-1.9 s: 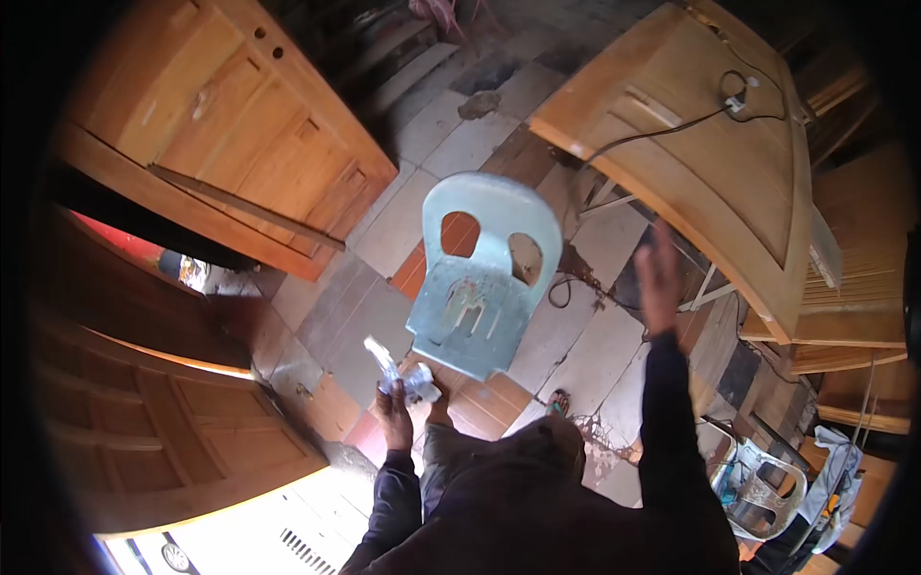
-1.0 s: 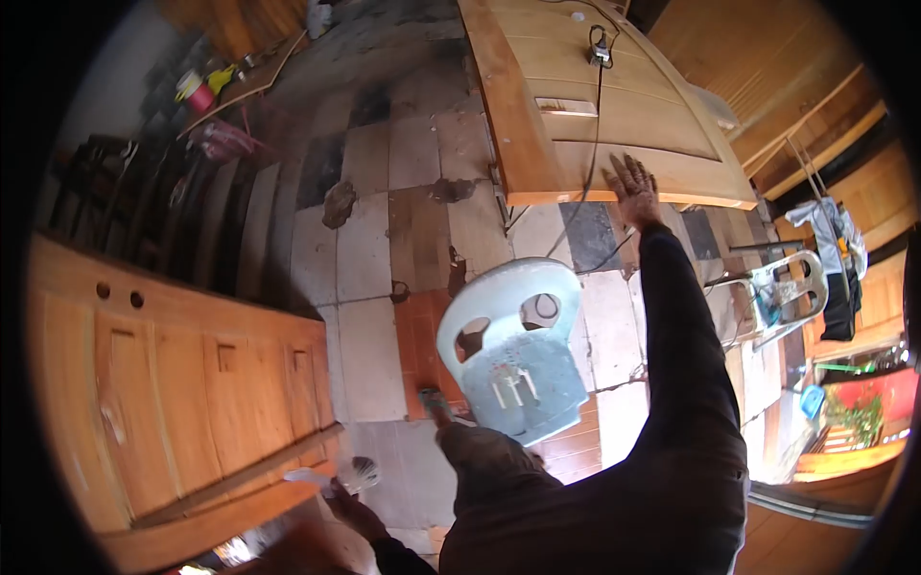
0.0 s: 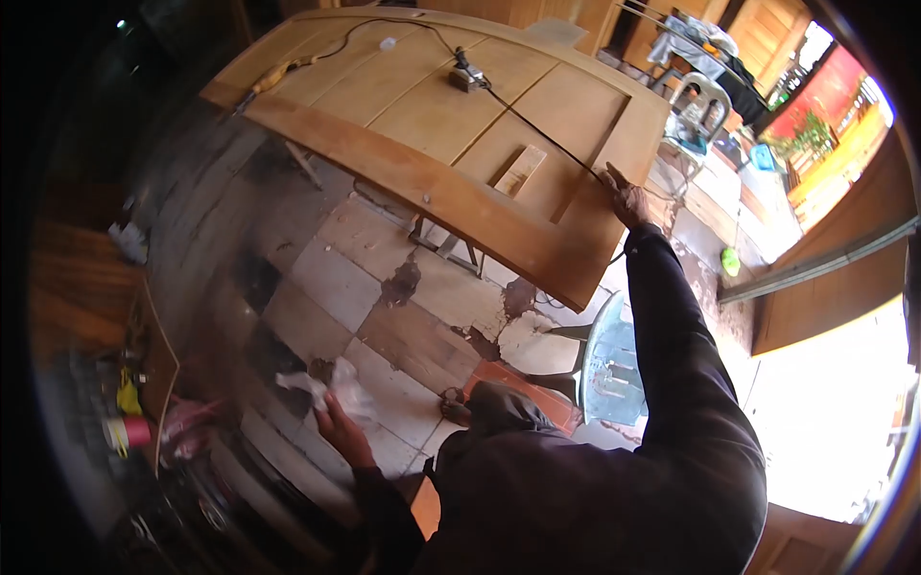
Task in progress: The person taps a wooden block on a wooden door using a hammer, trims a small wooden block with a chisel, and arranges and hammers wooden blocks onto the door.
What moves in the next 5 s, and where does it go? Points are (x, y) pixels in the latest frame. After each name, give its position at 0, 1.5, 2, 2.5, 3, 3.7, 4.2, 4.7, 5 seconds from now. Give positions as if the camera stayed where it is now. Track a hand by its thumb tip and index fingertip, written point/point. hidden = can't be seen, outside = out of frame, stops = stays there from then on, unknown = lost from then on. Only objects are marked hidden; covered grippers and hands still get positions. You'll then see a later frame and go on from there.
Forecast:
clear plastic bag of nails: (334, 385) (384, 106) (375, 106) hidden hidden hidden hidden hidden hidden
claw hammer with wooden handle: hidden (145, 340) (145, 340) (145, 340) (145, 340) (145, 340) (145, 340) (142, 333) (146, 315)
left hand: (330, 397)/(325, 390) (273, 367)/(272, 367) (204, 350)/(204, 351) (134, 360)/(131, 366) (125, 379)/(122, 381) (129, 393)/(129, 394) (118, 386)/(113, 385) (134, 372)/(128, 374) (123, 360)/(115, 361)
right hand: (605, 175)/(610, 162) (410, 132)/(419, 124) (407, 133)/(411, 118) (285, 195)/(292, 185) (248, 230)/(257, 221) (218, 261)/(227, 252) (138, 334)/(134, 342) (136, 326)/(134, 328) (145, 315)/(139, 302)

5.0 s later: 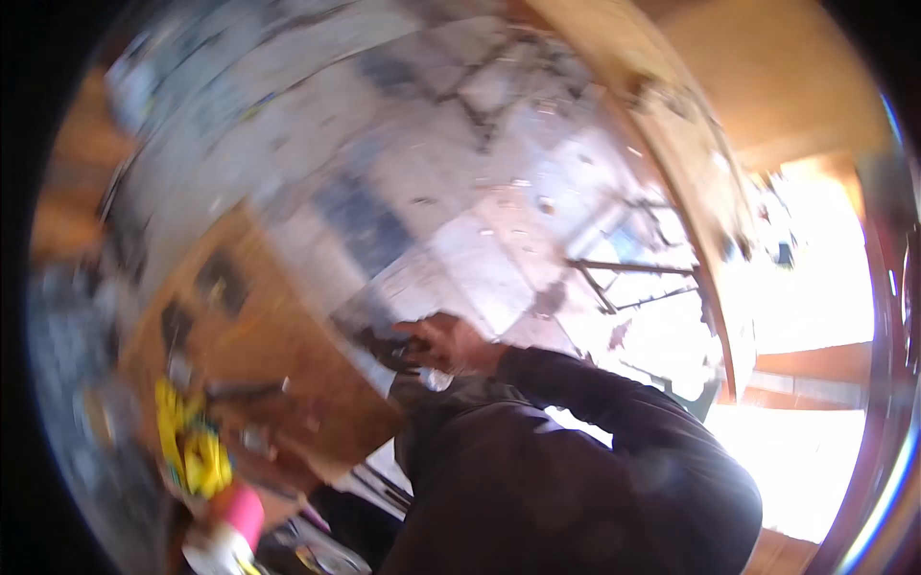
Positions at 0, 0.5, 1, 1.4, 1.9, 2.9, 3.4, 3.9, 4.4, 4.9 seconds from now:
claw hammer with wooden handle: (399, 349) (620, 359) (666, 403) (695, 403) (740, 391) (768, 334) (763, 316) stops
left hand: (266, 436)/(234, 439) (596, 262)/(596, 236) (734, 316)/(743, 309) (749, 337)/(752, 337) (748, 332)/(744, 324) (750, 325)/(754, 317) (756, 320)/(760, 308) (752, 316)/(757, 309) (765, 271)/(767, 261) (768, 247)/(761, 250)
right hand: (415, 355)/(400, 325) (632, 368)/(622, 363) (677, 405)/(670, 402) (705, 403)/(700, 397) (749, 391)/(744, 387) (772, 335)/(769, 335) (767, 319)/(768, 320) (755, 337)/(758, 335) (763, 308)/(764, 302) (773, 257)/(775, 251)

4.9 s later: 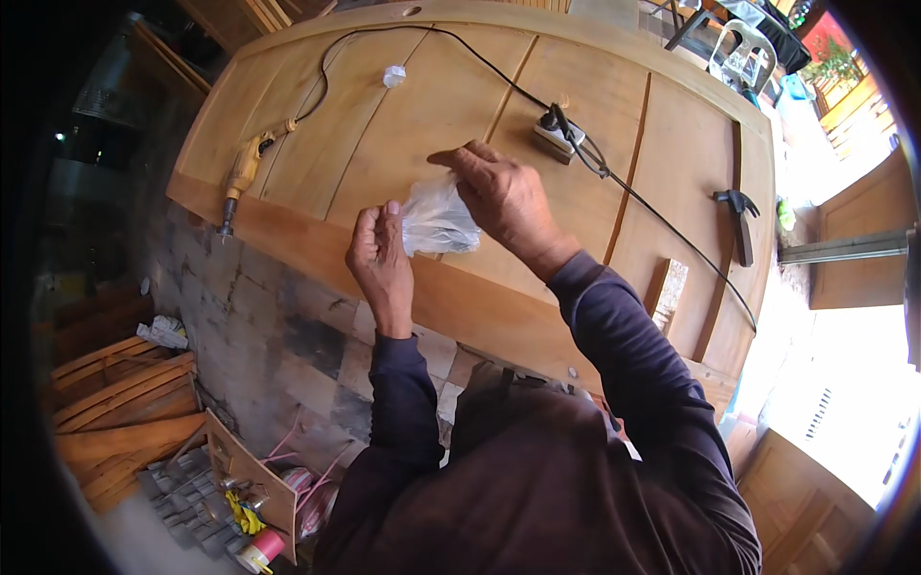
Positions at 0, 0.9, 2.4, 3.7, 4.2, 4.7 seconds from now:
small wooden block: (666, 296) (666, 296) (666, 296) (667, 316) (674, 307) (674, 307)
left hand: (390, 204)/(397, 218) (389, 221)/(389, 218) (515, 310)/(518, 298) (647, 336)/(650, 333) (642, 326)/(641, 323) (658, 335)/(655, 331)
right hand: (465, 179)/(443, 165) (454, 235)/(450, 230) (517, 304)/(520, 287) (661, 302)/(680, 264) (692, 292)/(701, 260) (736, 237)/(747, 231)

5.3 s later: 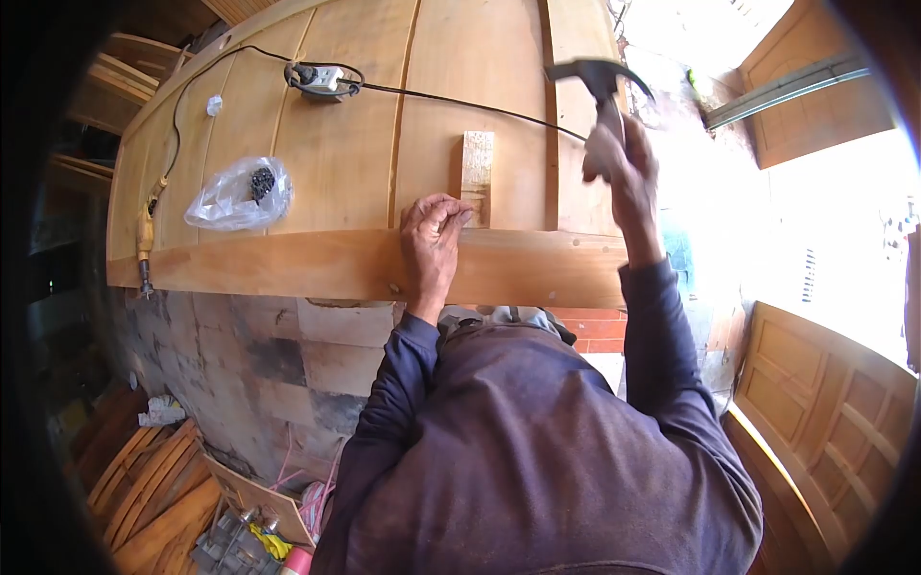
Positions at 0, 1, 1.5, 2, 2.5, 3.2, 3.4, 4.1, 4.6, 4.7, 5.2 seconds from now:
claw hammer with wooden handle: (604, 95) (528, 213) (505, 213) (540, 208) (530, 231) (552, 255) (555, 249) (578, 213) (554, 209) (549, 206) (536, 207)
left hand: (467, 213)/(464, 207) (471, 214)/(467, 209) (469, 213)/(466, 209) (468, 213)/(466, 207) (468, 164)/(469, 124) (467, 157)/(467, 130) (463, 147)/(467, 127) (436, 121)/(443, 114) (460, 137)/(457, 132) (463, 139)/(456, 132) (471, 145)/(464, 131)
right hand: (600, 126)/(600, 114) (526, 251)/(533, 224) (517, 245)/(516, 216) (540, 244)/(547, 215) (529, 266)/(541, 245) (539, 279)/(553, 265) (546, 272)/(555, 258) (573, 238)/(577, 224) (554, 236)/(559, 219) (550, 235)/(555, 218) (530, 240)/(545, 212)

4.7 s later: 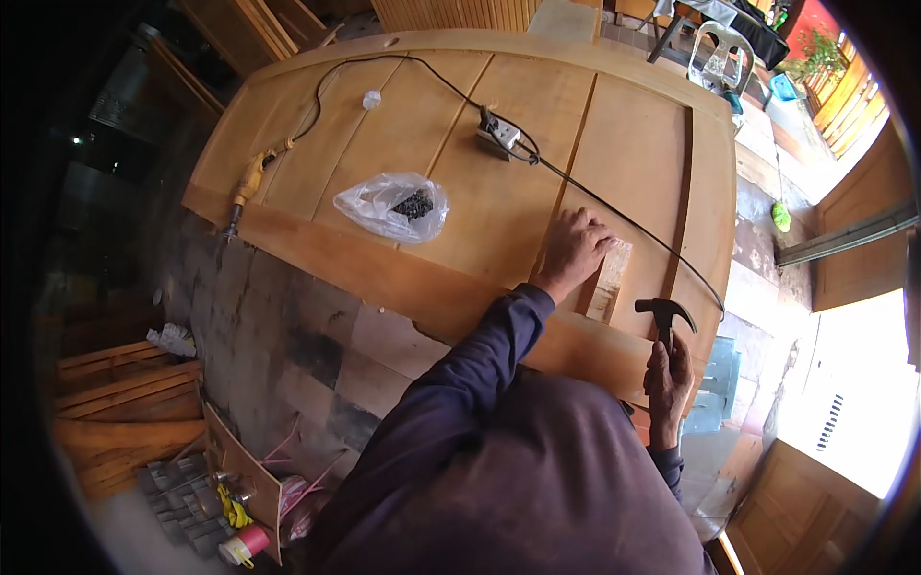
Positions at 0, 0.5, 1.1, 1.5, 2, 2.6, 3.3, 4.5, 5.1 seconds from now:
claw hammer with wooden handle: (665, 322) (658, 321) (659, 330) (654, 324) (641, 339) (640, 341) (693, 327) (681, 347) (681, 347)
left hand: (613, 243)/(609, 235) (617, 250)/(615, 236) (617, 250)/(615, 236) (617, 250)/(614, 234) (617, 249)/(614, 235) (616, 249)/(612, 235) (531, 317)/(522, 286) (455, 354)/(456, 319) (372, 251)/(330, 218)
right hand: (660, 346)/(664, 332) (646, 346)/(663, 327) (640, 350)/(661, 327) (637, 346)/(658, 325) (628, 354)/(646, 330) (625, 355)/(641, 331) (694, 341)/(687, 338) (556, 342)/(566, 322) (564, 337)/(573, 318)

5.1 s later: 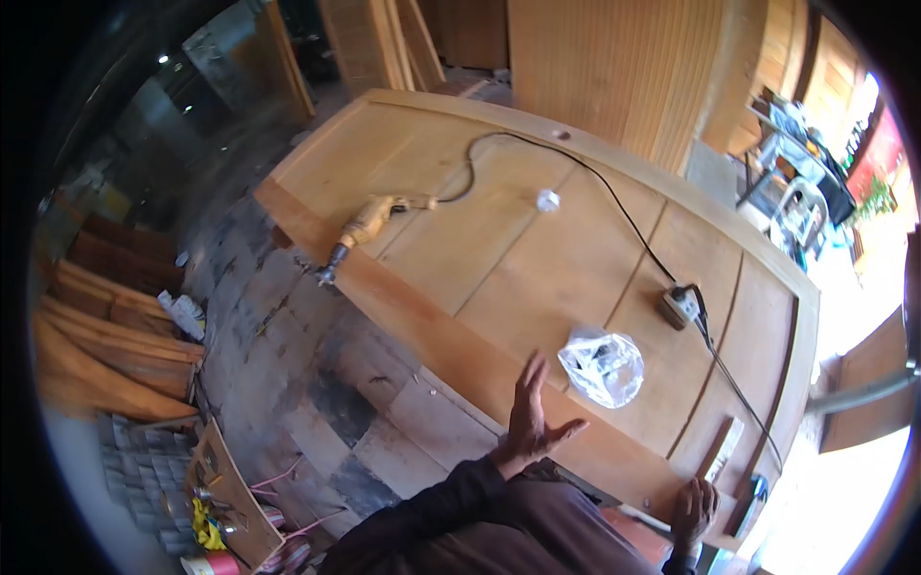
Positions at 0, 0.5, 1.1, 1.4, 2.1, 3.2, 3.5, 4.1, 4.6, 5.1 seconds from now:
clear plastic bag of nails: (603, 369) (600, 344) (518, 296) (518, 298) (604, 304) (595, 315) (602, 318) (609, 318) (628, 335) (643, 330)
left hand: (586, 415)/(545, 363) (568, 318)/(572, 312) (488, 260)/(492, 252) (496, 279)/(503, 280) (559, 280)/(569, 281) (553, 318)/(557, 319) (566, 325)/(570, 326) (568, 324)/(576, 325) (617, 339)/(635, 309) (652, 320)/(651, 317)
right hand: (684, 496)/(696, 482) (658, 470)/(678, 456) (535, 356)/(577, 335) (524, 335)/(542, 313) (627, 328)/(643, 314) (617, 316)/(619, 313) (625, 319)/(628, 316) (628, 337)/(629, 333) (585, 430)/(611, 422) outside

